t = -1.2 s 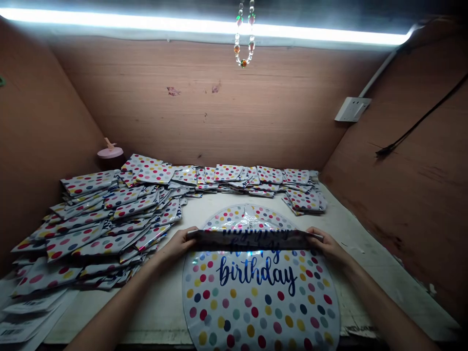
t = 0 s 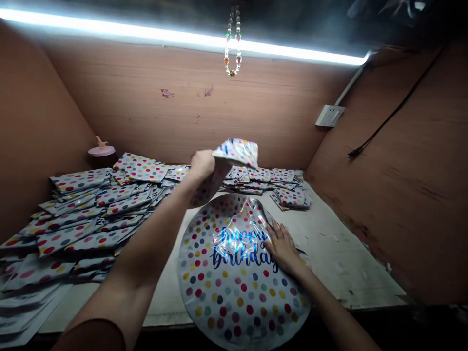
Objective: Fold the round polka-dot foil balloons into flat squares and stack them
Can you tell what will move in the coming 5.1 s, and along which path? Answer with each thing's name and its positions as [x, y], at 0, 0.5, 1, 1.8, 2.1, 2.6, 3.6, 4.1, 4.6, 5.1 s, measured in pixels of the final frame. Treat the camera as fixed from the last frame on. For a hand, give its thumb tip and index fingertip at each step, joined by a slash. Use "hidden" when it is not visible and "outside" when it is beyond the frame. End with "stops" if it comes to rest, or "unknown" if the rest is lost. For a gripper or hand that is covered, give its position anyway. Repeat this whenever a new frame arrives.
polka-dot foil birthday balloon: [223, 161] [245, 284] [223, 302] [225, 253] [224, 273] [220, 258] [218, 262] [286, 193] [293, 196] [293, 196]
left hand: [215, 157]/[213, 157] [222, 263]/[238, 264] [212, 292]/[218, 286] [229, 264]/[230, 240] [210, 295]/[226, 270] [203, 262]/[202, 247] [191, 277]/[195, 258] unknown
right hand: [266, 242]/[267, 227] [254, 266]/[269, 242] [238, 294]/[229, 287] [242, 277]/[233, 254] [245, 311]/[230, 282] [234, 242]/[235, 254] [225, 265]/[220, 246] [299, 197]/[291, 191] [282, 322]/[264, 302] [270, 336]/[259, 334]

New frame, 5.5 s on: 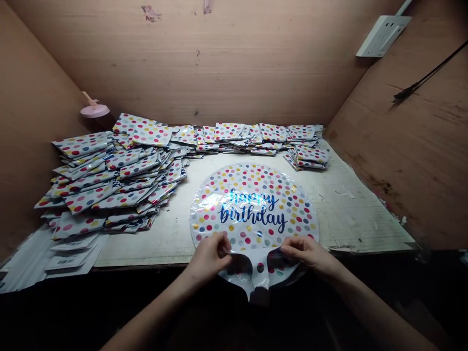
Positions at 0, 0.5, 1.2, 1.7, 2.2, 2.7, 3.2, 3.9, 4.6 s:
polka-dot foil birthday balloon: [254, 216] [250, 204] [253, 213] [254, 212] [251, 197] [251, 192] [253, 193] [253, 189] [249, 176]
left hand: [232, 258]/[233, 250] [202, 217]/[208, 218] [211, 241]/[202, 245] [229, 265]/[222, 203] [206, 203]/[204, 207] [206, 195]/[206, 186] [203, 201]/[204, 200] [202, 197]/[206, 195] [238, 179]/[237, 167]
right hand: [282, 250]/[285, 258] [278, 206]/[278, 206] [293, 258]/[275, 232] [296, 243]/[279, 234] [290, 206]/[289, 208] [301, 198]/[300, 203] [301, 202]/[300, 198] [305, 193]/[301, 194] [286, 165]/[287, 168]

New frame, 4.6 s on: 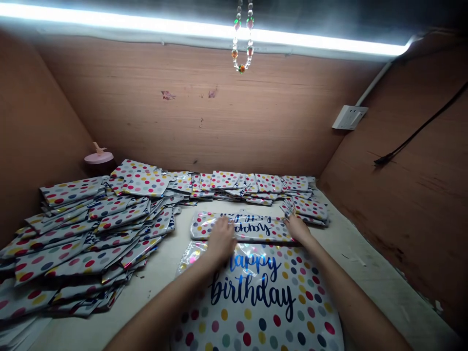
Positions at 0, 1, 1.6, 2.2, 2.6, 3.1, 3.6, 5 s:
polka-dot foil birthday balloon: [245, 227] [262, 349] [235, 291] [223, 284] [232, 322] [233, 292] [225, 289] [319, 215]
polka-dot foil birthday balloon: [254, 291] [254, 291] [254, 291] [254, 291] [254, 291] [254, 291] [254, 291] [253, 300]
left hand: [233, 234]/[232, 219] [223, 288]/[239, 281] [211, 311]/[217, 303] [240, 323]/[231, 274] outside/[226, 333] [215, 278]/[211, 282] [212, 280]/[217, 262] unknown
right hand: [285, 218]/[286, 220] [266, 296]/[281, 271] [254, 307]/[248, 311] [247, 317]/[240, 287] outside [246, 276]/[248, 265] [213, 325]/[224, 267] outside

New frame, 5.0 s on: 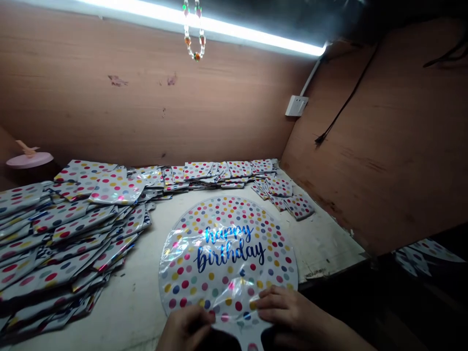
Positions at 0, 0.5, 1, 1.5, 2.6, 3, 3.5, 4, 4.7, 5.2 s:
polka-dot foil birthday balloon: [230, 253] [232, 253] [230, 247] [223, 236] [227, 227] [226, 228] [223, 206] [224, 202] [216, 180] [231, 280]
right hand: [273, 330]/[260, 316] [268, 304]/[270, 304] [254, 244]/[254, 249] [235, 214]/[238, 219] [267, 241]/[255, 230] [272, 226]/[264, 223] [263, 196]/[260, 198] [260, 193]/[262, 191] [242, 229]/[242, 218] [239, 248]/[234, 234]

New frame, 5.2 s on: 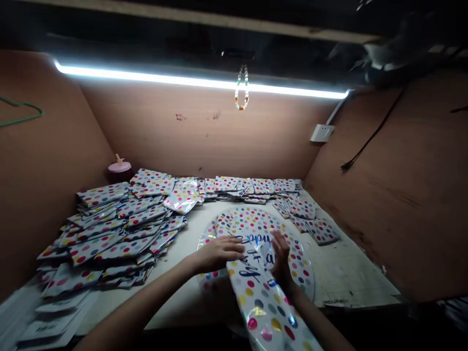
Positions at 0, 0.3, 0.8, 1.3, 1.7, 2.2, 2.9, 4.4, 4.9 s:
polka-dot foil birthday balloon: [254, 278] [240, 294] [232, 252] [225, 264] [226, 264] [235, 269] [235, 264] [301, 195] [296, 202]
left hand: [236, 261]/[249, 258] [228, 300]/[236, 288] [218, 271]/[213, 256] [221, 283]/[207, 257] [240, 301]/[233, 263] [216, 292]/[227, 287] [233, 270]/[234, 251] unknown
right hand: [259, 258]/[255, 244] [253, 297]/[240, 290] [245, 255]/[244, 266] [242, 260]/[242, 272] [250, 286]/[234, 272] [255, 298]/[246, 284] [240, 248]/[241, 240] [307, 207]/[300, 199] [291, 310]/[276, 287]

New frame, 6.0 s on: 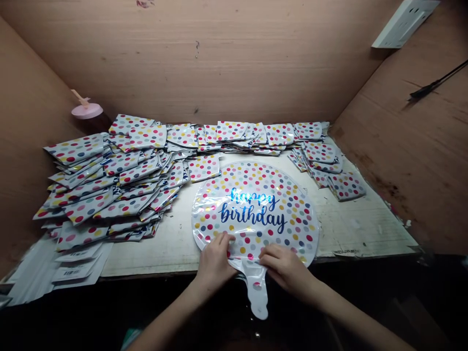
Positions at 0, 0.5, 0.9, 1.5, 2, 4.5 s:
polka-dot foil birthday balloon: [254, 214] [245, 197] [252, 200] [252, 190] [252, 192] [248, 212]
left hand: [237, 263]/[234, 239] [217, 230]/[214, 221] [204, 214]/[204, 217] [203, 195]/[201, 184] [207, 206]/[218, 196] [231, 221]/[231, 215]
right hand: [268, 265]/[262, 267] [252, 193]/[259, 198] [304, 220]/[294, 216] [300, 197]/[300, 201] [299, 201]/[288, 197] [261, 221]/[258, 223]

